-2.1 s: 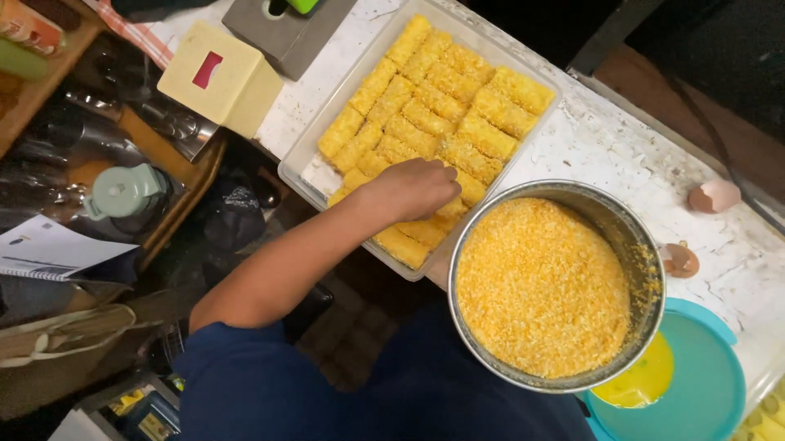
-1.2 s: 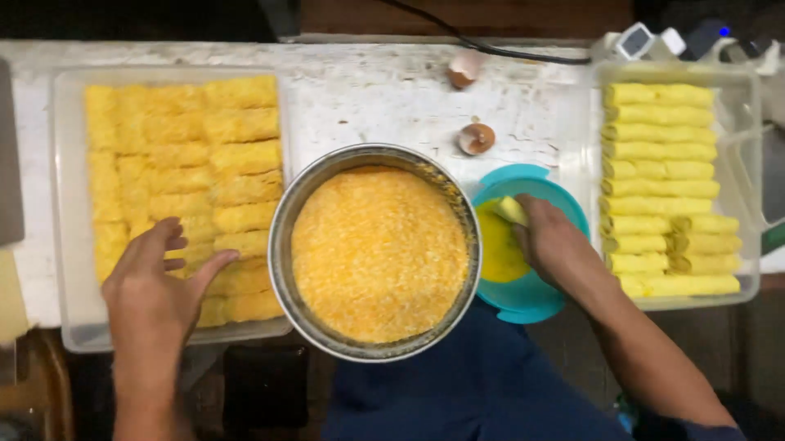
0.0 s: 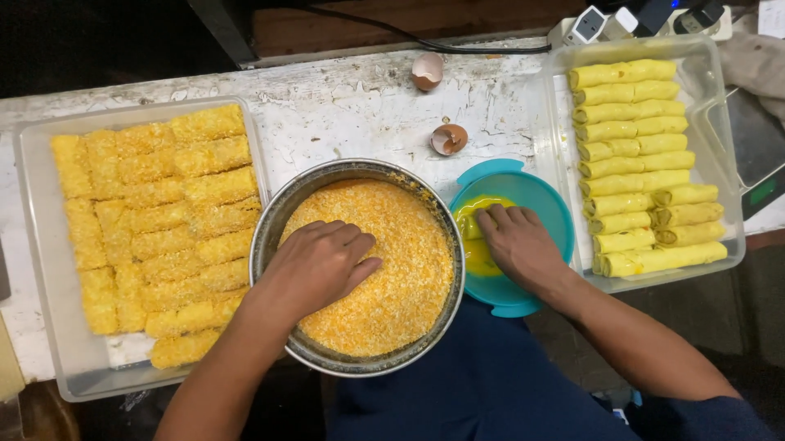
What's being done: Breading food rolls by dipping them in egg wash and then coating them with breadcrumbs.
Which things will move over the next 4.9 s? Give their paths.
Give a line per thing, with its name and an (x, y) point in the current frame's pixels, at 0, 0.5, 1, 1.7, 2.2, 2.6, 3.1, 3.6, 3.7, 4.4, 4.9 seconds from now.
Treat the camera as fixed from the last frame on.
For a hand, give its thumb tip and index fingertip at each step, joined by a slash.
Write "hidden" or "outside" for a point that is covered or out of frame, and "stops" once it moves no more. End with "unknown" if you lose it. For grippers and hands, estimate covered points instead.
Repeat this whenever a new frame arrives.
yellow food roll: (478, 224) (477, 241) (516, 225) (571, 220) (371, 277) (371, 277) (363, 271) (367, 247) (368, 243) (372, 217) (380, 221)
left hand: (376, 264)/(370, 248) (373, 261)/(367, 245) (371, 260)/(366, 242) (351, 226)/(340, 228) (366, 201)/(364, 181) (400, 219)/(409, 211) (385, 330)/(418, 279) (386, 277)/(385, 229) (394, 272)/(386, 220) (378, 244)/(372, 195) (378, 240)/(363, 227)
right hand: (491, 234)/(481, 215) (487, 245)/(496, 238) (498, 250)/(487, 227) (586, 222)/(559, 202) (413, 327)/(391, 321) (520, 246)/(508, 252) (522, 237)/(510, 238) (707, 199)/(701, 182) (721, 200)/(718, 178) (697, 174)/(689, 164) unknown

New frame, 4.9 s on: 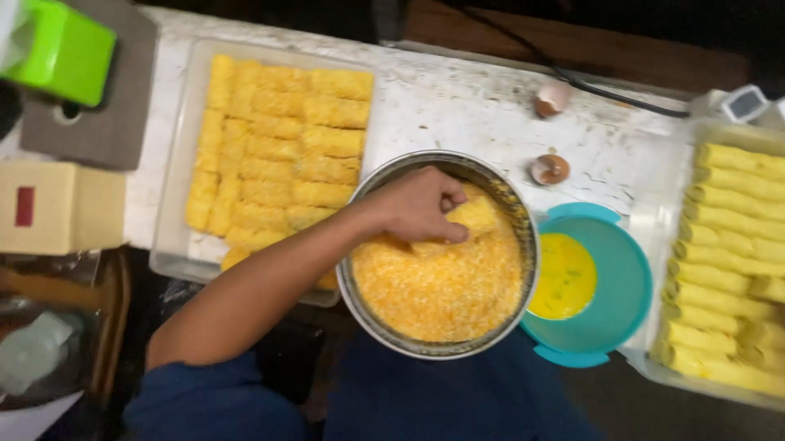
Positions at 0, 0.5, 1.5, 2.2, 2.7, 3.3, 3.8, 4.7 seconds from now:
yellow food roll: (464, 220) (292, 239) (312, 238) (301, 233) stops
yellow food roll: hidden hidden (579, 278) (555, 247) (546, 255) (562, 275) (550, 287) (600, 272)
left hand: (459, 236)/(448, 220) (281, 259)/(277, 237) (319, 248)/(282, 217) (452, 271)/(456, 243) (452, 244)/(433, 244) (444, 243)/(435, 239) (443, 242)/(440, 235) (445, 209)/(437, 206)

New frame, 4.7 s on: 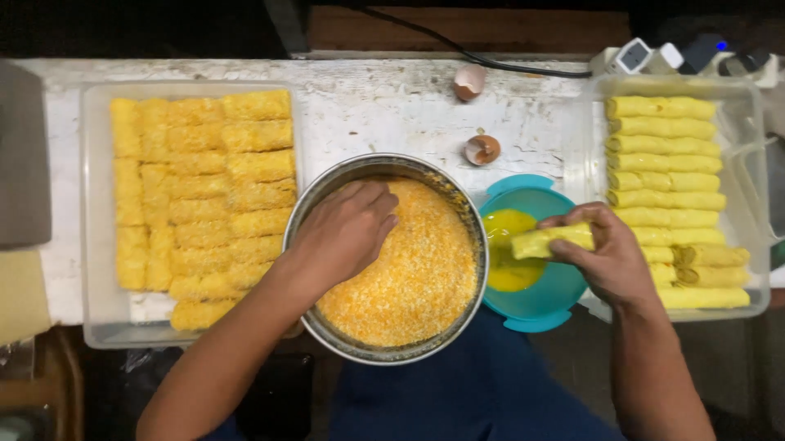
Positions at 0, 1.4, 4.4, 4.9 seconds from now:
yellow food roll: (552, 241) hidden (233, 290) (255, 304)
left hand: (393, 217)/(385, 215) (356, 316)/(345, 244) (225, 313)/(228, 278) (267, 323)/(227, 276)
right hand: (552, 246)/(568, 225) (538, 268)/(533, 263) unknown

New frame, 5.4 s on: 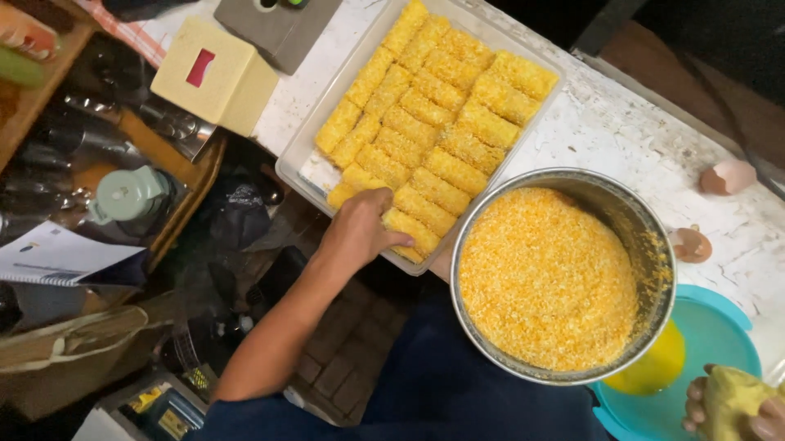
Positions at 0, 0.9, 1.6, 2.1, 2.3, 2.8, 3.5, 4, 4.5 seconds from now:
yellow food roll: (736, 402) (657, 323) (626, 327) (627, 320) (614, 333) (643, 320) (628, 346) (688, 366) (733, 381)
left hand: (414, 246)/(390, 207) (601, 294)/(564, 284) (624, 260)/(605, 256) (620, 259)/(603, 253) (621, 259)/(603, 253) (622, 257)/(604, 251) (622, 258)/(601, 253) (617, 256)/(596, 251) (596, 239)/(596, 226)
right hand: (752, 417)/(709, 368) (681, 359)/(706, 327) (643, 360)/(662, 340) (652, 343)/(664, 327) (645, 358)/(651, 338) (665, 348)/(684, 329) (670, 355)/(666, 344) (685, 375)/(692, 341) (746, 395)/(778, 375)

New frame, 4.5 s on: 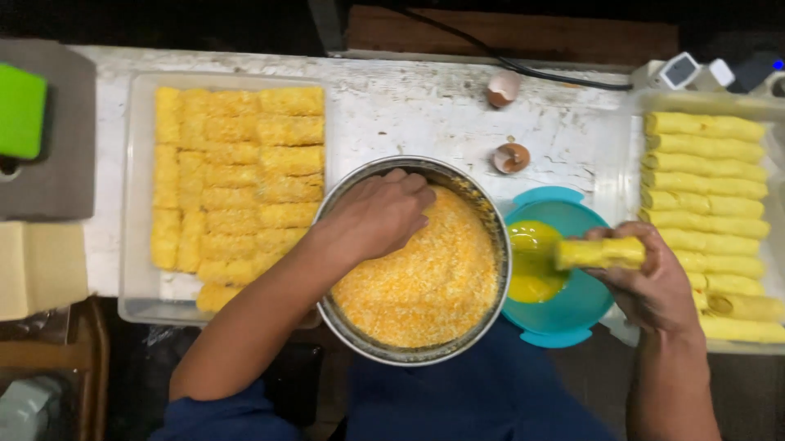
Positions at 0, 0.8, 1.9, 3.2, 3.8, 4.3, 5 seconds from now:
yellow food roll: (600, 254) (406, 277) hidden (371, 205) (226, 114) (238, 99) (226, 103)
yellow food roll: (746, 307) (746, 307) (746, 307) hidden (549, 275) (563, 282) (527, 249)
left hand: (422, 219)/(420, 206) (452, 211)/(436, 204) (439, 273)/(431, 226) (362, 233)/(372, 194) (214, 135)/(213, 108) (235, 120)/(244, 92) (380, 205)/(377, 203)
right hand: (601, 269)/(610, 239) (554, 312)/(551, 310) (700, 283)/(686, 270) unknown

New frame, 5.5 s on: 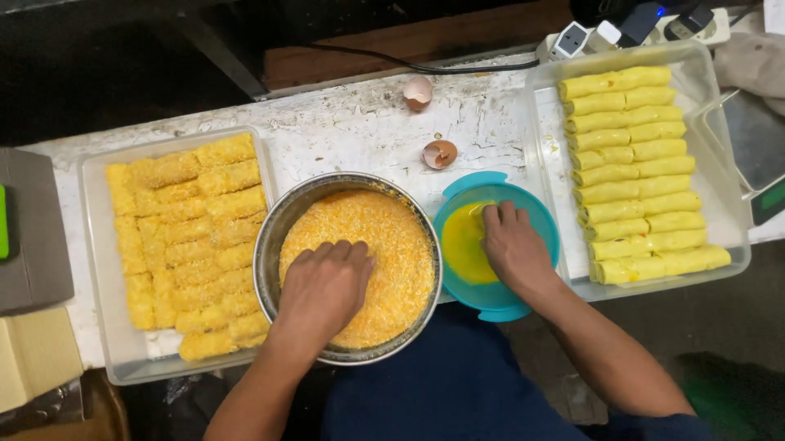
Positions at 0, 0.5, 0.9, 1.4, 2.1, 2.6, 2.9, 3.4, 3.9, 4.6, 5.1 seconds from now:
yellow food roll: (483, 224) (474, 231) (476, 245) (491, 265) (492, 260) (446, 249) (364, 287) (353, 292) (355, 295) (369, 282) (340, 265)
left hand: (370, 265)/(363, 258) (358, 248)/(345, 251) (356, 248)/(341, 256) (351, 246)/(340, 256) (350, 243)/(341, 249) (324, 273)/(311, 262) (395, 321)/(303, 288) (384, 285)/(327, 251) (379, 299)/(328, 257) (387, 285)/(364, 226) (357, 273)/(333, 242)
right hand: (487, 242)/(493, 222) (491, 241)/(489, 230) (492, 257)/(488, 235) (505, 256)/(488, 249) (486, 267)/(468, 246) (449, 236)/(445, 226) (426, 298)/(418, 290) (532, 302)/(523, 290) (533, 310)/(523, 294) (540, 316)/(529, 300) (520, 307)/(511, 290)

